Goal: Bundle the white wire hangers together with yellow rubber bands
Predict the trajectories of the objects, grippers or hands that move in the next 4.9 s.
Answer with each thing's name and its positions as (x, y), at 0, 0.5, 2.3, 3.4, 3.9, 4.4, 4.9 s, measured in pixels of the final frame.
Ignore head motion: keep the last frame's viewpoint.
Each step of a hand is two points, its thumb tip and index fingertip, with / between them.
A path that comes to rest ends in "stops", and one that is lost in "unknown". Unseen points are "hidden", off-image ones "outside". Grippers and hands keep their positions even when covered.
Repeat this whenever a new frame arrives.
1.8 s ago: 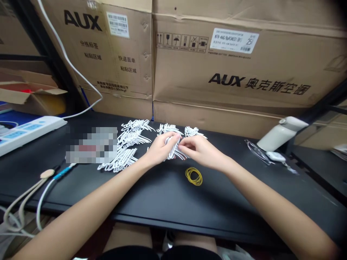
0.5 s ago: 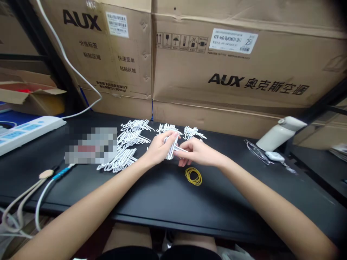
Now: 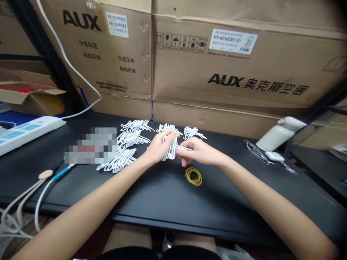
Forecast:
bunch of white wire hangers: (171, 148) (171, 148) (169, 144) (160, 137) (161, 137) (168, 143) (170, 144)
white wire hanger: hidden hidden hidden (172, 152) (173, 151) (192, 123) (179, 137)
left hand: (178, 133)/(180, 138) (179, 134)/(180, 138) (174, 129)/(175, 134) (159, 120)/(163, 126) (160, 120)/(165, 126) (171, 128)/(172, 132) (175, 131)/(177, 135)
right hand: (174, 154)/(181, 161) (174, 149)/(180, 161) (179, 138)/(182, 147) (181, 156)/(183, 159) (181, 151)/(177, 152) (198, 130)/(198, 129) (187, 141)/(186, 142)

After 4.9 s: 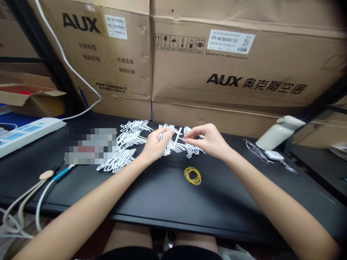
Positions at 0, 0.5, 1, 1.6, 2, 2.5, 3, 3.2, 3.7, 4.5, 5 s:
bunch of white wire hangers: (169, 144) (169, 145) (169, 146) (169, 146) (168, 146) (158, 135) (158, 133) (159, 134) (162, 136) (168, 142) (168, 142)
white wire hanger: (178, 137) (178, 137) (172, 142) (172, 142) (172, 142) hidden hidden hidden hidden hidden hidden
white wire hanger: hidden hidden hidden hidden hidden (162, 149) (162, 149) (163, 148) (170, 147) (177, 133) (174, 137)
left hand: (174, 131)/(176, 135) (173, 130)/(175, 135) (175, 132)/(176, 136) (176, 132)/(178, 137) (176, 133)/(178, 138) (158, 120)/(162, 127) (153, 118)/(158, 126) (157, 119)/(161, 127) (162, 121)/(166, 127) (172, 129)/(173, 133) (172, 129)/(173, 134)
right hand: (186, 141)/(185, 142) (186, 141)/(185, 142) (182, 145)/(182, 145) (182, 146)/(182, 147) (182, 147)/(181, 148) (187, 132)/(183, 132) (165, 168)/(163, 154) (171, 156)/(173, 158) (185, 148)/(183, 150) (189, 137)/(198, 134) (186, 139)/(195, 136)

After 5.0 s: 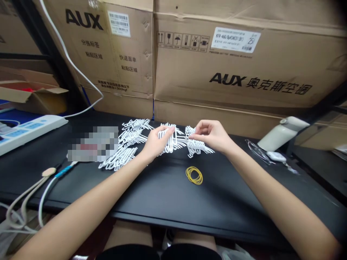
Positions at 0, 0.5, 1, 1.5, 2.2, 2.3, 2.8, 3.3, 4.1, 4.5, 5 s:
left hand: (175, 128)/(175, 133) (174, 128)/(174, 132) (173, 126)/(172, 132) (171, 125)/(171, 133) (173, 127)/(174, 132) (173, 127)/(174, 132) (174, 128)/(176, 132) (180, 133)/(180, 135) (183, 136)/(182, 136) stops
right hand: (189, 139)/(197, 135) (190, 138)/(196, 135) (188, 138)/(196, 137) (187, 139)/(195, 135) (188, 138)/(196, 134) (188, 137)/(196, 133) (189, 138)/(196, 135) (179, 152)/(182, 153) (177, 147)/(182, 155) (178, 149)/(187, 158) (176, 148)/(185, 157)

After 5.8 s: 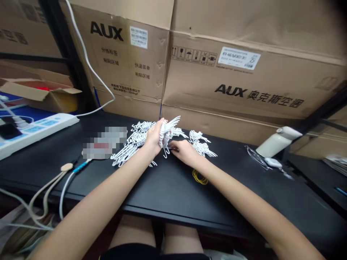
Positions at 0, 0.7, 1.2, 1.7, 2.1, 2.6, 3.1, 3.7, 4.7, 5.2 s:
bunch of white wire hangers: (167, 131) (182, 145) (183, 146) (181, 147) (183, 149) (184, 149) (185, 151) (183, 151) (190, 161) (188, 164)
white wire hanger: (166, 150) (204, 137) (201, 142) (200, 144) (196, 146) (194, 147) (191, 150) hidden hidden hidden
left hand: (165, 119)/(168, 121) (190, 135)/(188, 135) (192, 138)/(190, 138) (188, 136)/(187, 136) (189, 137)/(188, 138) (192, 141)/(190, 140) (192, 144)/(189, 142) (191, 143)/(188, 142) (200, 160)/(200, 153) (196, 172)/(202, 154)
right hand: (174, 151)/(168, 147) (206, 142)/(205, 142) (203, 147)/(201, 148) (203, 146)/(202, 147) (199, 149)/(197, 149) (198, 150)/(195, 149) (196, 151)/(194, 153) (188, 162)/(188, 153) (199, 165)/(198, 164) (198, 169)/(198, 170)

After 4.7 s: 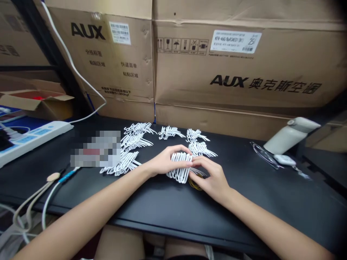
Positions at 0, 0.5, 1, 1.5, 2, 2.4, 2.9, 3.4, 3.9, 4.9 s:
bunch of white wire hangers: (181, 167) (179, 170) (178, 170) (178, 169) (177, 169) (177, 169) (176, 165) (170, 155) (171, 155) (175, 161)
yellow rubber band: hidden hidden hidden hidden hidden hidden hidden (196, 178) (203, 176) (195, 167)
left hand: (192, 165)/(193, 157) (187, 180)/(196, 157) (188, 176)/(195, 161) (189, 179)/(191, 169) (189, 173)/(194, 160) (191, 172)/(194, 162) (188, 166)/(190, 158) (179, 148)/(181, 143) (181, 151)/(182, 144) (186, 160)/(188, 151)
right hand: (191, 170)/(190, 170) (190, 175)/(190, 177) (191, 173)/(188, 174) (188, 176)/(185, 171) (192, 174)/(186, 172) (192, 174)/(185, 171) (195, 168)/(194, 163) (196, 176)/(198, 178) (205, 172)/(207, 173) (195, 171)/(201, 161)

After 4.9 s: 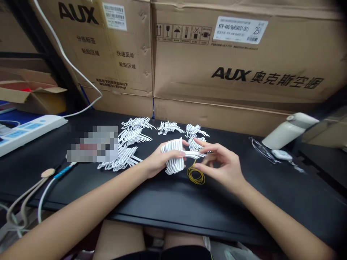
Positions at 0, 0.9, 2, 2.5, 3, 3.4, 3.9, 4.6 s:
bunch of white wire hangers: (175, 156) (170, 150) (175, 158) (180, 166) (180, 166) (184, 174) (185, 169) (187, 164)
yellow rubber band: (196, 161) (184, 153) (197, 166) (195, 158) (195, 159) (201, 166) (191, 158) hidden
left hand: (187, 155)/(189, 145) (180, 143)/(181, 137) (186, 154)/(189, 150) (193, 167)/(191, 158) (192, 169)/(192, 163) (196, 181)/(197, 172) (191, 182)/(193, 162) (188, 185)/(190, 167)
right hand: (196, 166)/(202, 155) (190, 161)/(188, 161) (209, 151)/(209, 151) (201, 147)/(205, 154) (200, 152)/(199, 146) (200, 163)/(213, 157) (185, 178)/(185, 155) (180, 172)/(173, 170)

